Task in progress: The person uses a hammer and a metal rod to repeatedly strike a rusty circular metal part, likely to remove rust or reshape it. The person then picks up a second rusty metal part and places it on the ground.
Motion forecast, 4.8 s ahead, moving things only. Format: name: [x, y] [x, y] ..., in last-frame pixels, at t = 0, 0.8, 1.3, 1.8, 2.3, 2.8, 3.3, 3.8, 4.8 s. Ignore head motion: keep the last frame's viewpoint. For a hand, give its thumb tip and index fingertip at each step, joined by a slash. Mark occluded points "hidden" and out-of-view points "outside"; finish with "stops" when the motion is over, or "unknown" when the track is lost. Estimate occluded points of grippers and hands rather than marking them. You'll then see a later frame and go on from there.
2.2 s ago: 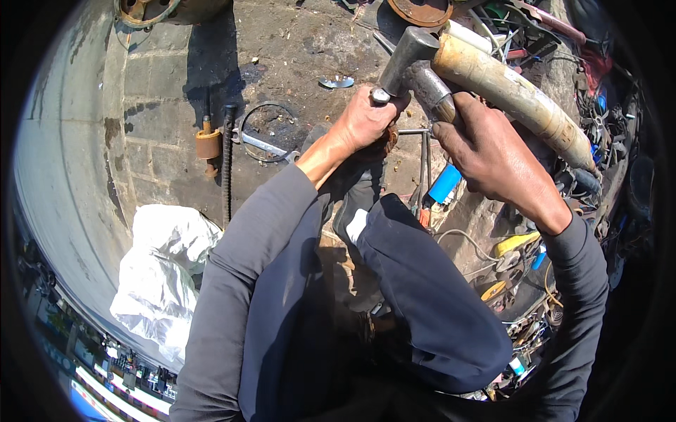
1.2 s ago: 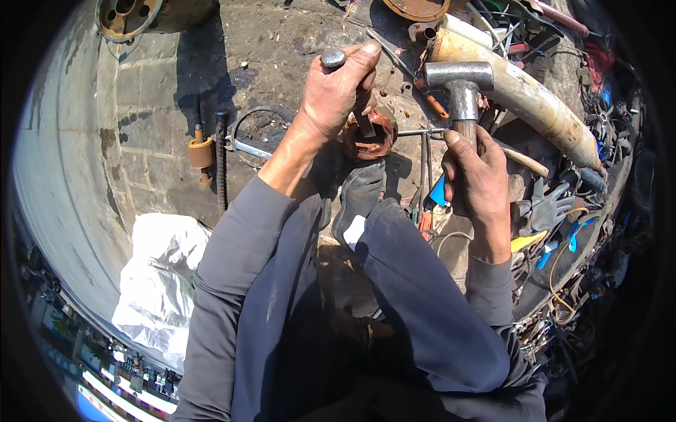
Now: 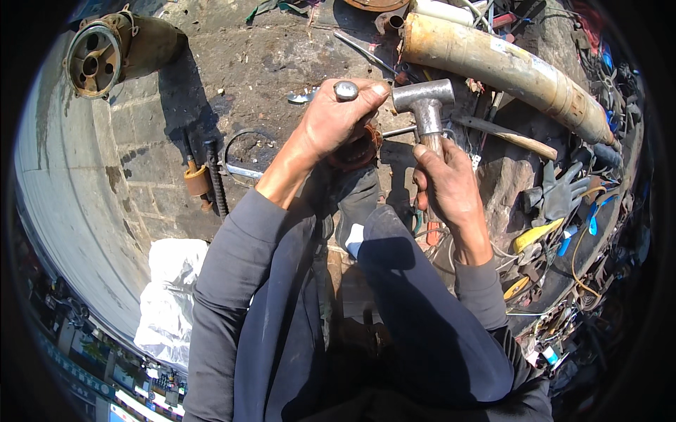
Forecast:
steel hammer with wooden handle: [427, 111] [404, 99] [422, 84] [415, 91] [398, 101] [411, 99] [433, 126] [420, 151] [418, 161]
steel chisel rod: [346, 95] [363, 103] [372, 108] [360, 116] [358, 120] [357, 124] [278, 107] [333, 128] [337, 190]
left hand: [385, 88]/[372, 112] [404, 100]/[396, 104] [398, 114]/[386, 123] [390, 112]/[378, 127] [395, 107]/[385, 121] [391, 115]/[381, 128] [298, 68]/[307, 100] [330, 137]/[323, 112] [341, 180]/[335, 158]
right hand: [420, 149]/[420, 157] [433, 168]/[450, 148] [455, 155]/[463, 133] [451, 160]/[460, 143] [444, 170]/[454, 159] [436, 162]/[448, 157] [424, 156]/[424, 164] [412, 178]/[415, 181] [407, 183]/[412, 185]

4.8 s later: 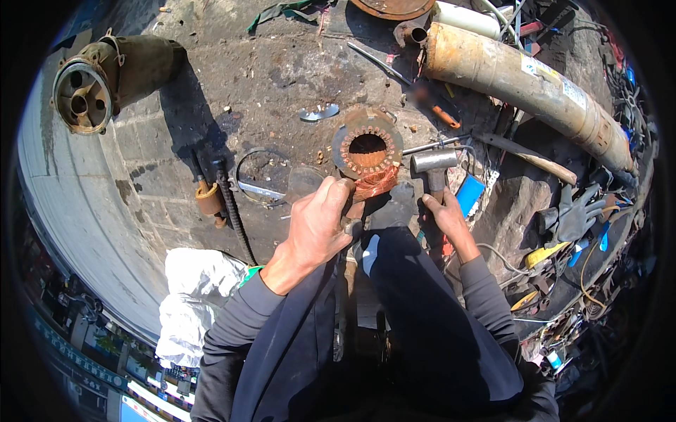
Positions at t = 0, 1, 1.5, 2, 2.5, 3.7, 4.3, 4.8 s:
steel hammer with wooden handle: [435, 174] [436, 175] [435, 170] [441, 167] [436, 150] [440, 163] [442, 174] [443, 172]
steel chisel rod: [354, 219] [361, 248] [335, 152] [309, 144] [209, 315] [334, 173] [363, 139] [364, 146]
ring of copper windings: [375, 183] [381, 203] stops
left hand: [358, 207]/[352, 187] [361, 239]/[363, 229] [382, 120]/[383, 163] [281, 79]/[310, 131] [78, 286]/[181, 298] [342, 109]/[354, 161] [402, 112]/[394, 149] [406, 122]/[397, 156]
right hand: [424, 197]/[429, 198] [433, 194]/[445, 187] [428, 193]/[426, 196] [441, 187]/[444, 197] [436, 173]/[440, 172] [438, 181]/[444, 190] [438, 192]/[438, 197] [438, 190]/[438, 196]

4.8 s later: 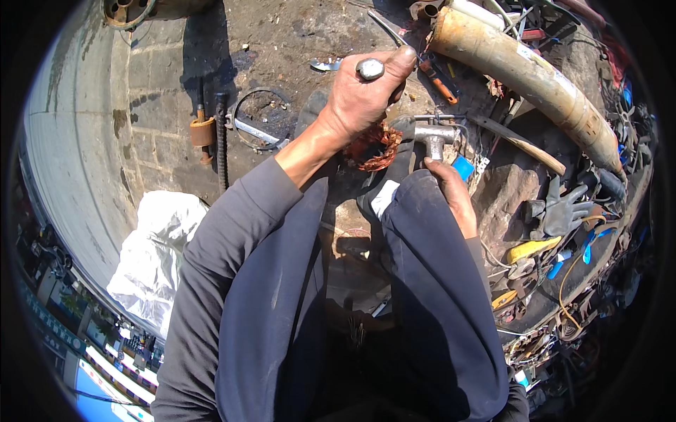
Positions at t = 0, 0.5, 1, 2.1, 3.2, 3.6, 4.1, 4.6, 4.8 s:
steel hammer with wooden handle: [435, 143] [435, 144] [496, 79] [466, 27] [430, 77] [485, 62] [487, 71] [483, 72] [483, 74]
steel chisel rod: [370, 73] [376, 80] [395, 91] [369, 85] [350, 79] [347, 63] [355, 75] [361, 69] [362, 73]
left hand: [411, 54]/[398, 92] [420, 66]/[401, 97] [433, 90]/[422, 94] [408, 80]/[391, 101] [389, 67]/[391, 88] [379, 35]/[371, 73] [397, 60]/[384, 93] [408, 59]/[389, 91] [408, 66]/[388, 95]
right hand: [429, 160]/[428, 166] [429, 159]/[428, 169] [477, 154]/[497, 116] [480, 122]/[510, 104] [436, 128]/[457, 121] [462, 106]/[461, 111] [466, 112]/[464, 116] stops

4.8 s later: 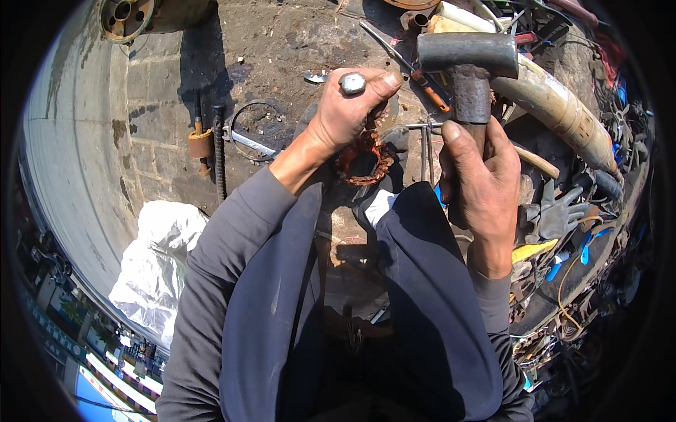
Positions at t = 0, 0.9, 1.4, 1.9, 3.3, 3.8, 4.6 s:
steel hammer with wooden handle: [470, 84] [442, 98] [470, 82] [449, 93] [513, 91] [490, 101] [487, 131]
steel chisel rod: [353, 87] [385, 112] [373, 107] [367, 108] [329, 88] [365, 92] [378, 107]
left hand: [398, 79]/[379, 107] [417, 118]/[414, 117] [406, 115]/[393, 120] [399, 111]/[394, 111] [369, 66]/[360, 98] [410, 87]/[392, 110] [420, 111]/[414, 111]
right hand: [448, 124]/[449, 127] [459, 168]/[481, 152] [466, 161]/[484, 147] [438, 171]/[454, 131] [490, 137]/[485, 136] [465, 140]/[465, 138] [458, 176]/[484, 146]

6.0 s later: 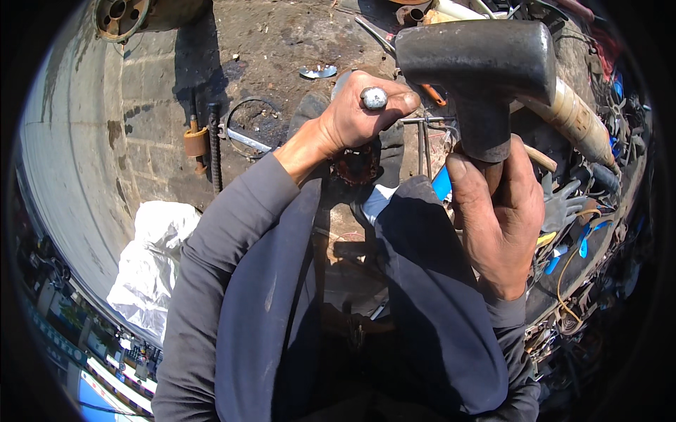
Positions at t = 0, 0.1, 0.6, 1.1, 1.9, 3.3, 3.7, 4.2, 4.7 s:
steel hammer with wooden handle: [481, 97] [479, 121] [473, 81] [453, 91] [450, 101] [468, 159] [448, 139] [520, 96] [510, 102]
steel chisel rod: [373, 100] [377, 105] [324, 78] [342, 84] [375, 100] [418, 127] [395, 99] [361, 63] [391, 85]
left hand: [415, 105]/[398, 111] [414, 111]/[408, 109] [370, 57]/[349, 101] [392, 81]/[385, 102] [412, 106]/[407, 104] [421, 144]/[425, 130] [417, 135]/[416, 124] [394, 65]/[400, 69] [416, 88]/[394, 103]
right hand: [454, 162]/[472, 134] [448, 170]/[466, 134] [453, 143]/[465, 126] [438, 146]/[447, 125] [430, 157]/[442, 135] [457, 212]/[469, 180] [444, 191]/[459, 168] [476, 145]/[483, 135] [472, 152]/[478, 135]

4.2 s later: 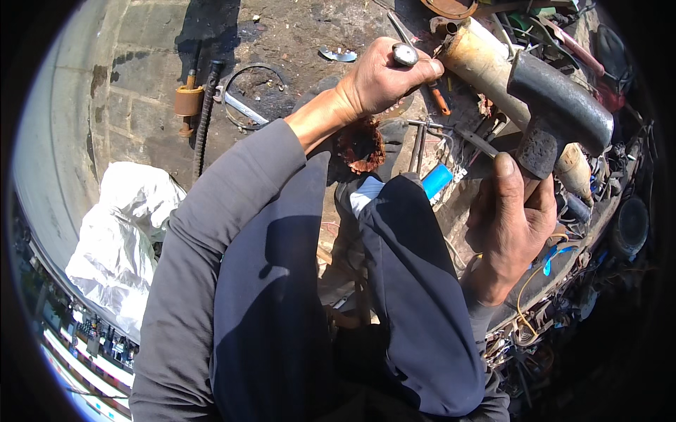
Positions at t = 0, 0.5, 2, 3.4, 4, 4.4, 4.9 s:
steel hammer with wooden handle: [547, 129] [537, 131] [505, 111] [515, 108] [500, 113] [489, 176] [470, 126]
steel chisel rod: [402, 57] [420, 85] [405, 67] [380, 53] [407, 91] [414, 129] [339, 53]
left hand: [436, 69]/[435, 73] [444, 95]/[418, 103] [439, 80]/[431, 83] [419, 58]/[421, 65] [433, 102]/[425, 104] [421, 140]/[424, 133] [360, 19]/[342, 55]
right hand: [504, 159]/[507, 151] [499, 163]/[502, 150] [478, 139]/[475, 139] [484, 139]/[483, 127] [468, 151]/[468, 145] [465, 195]/[480, 173] [446, 151]/[444, 152]

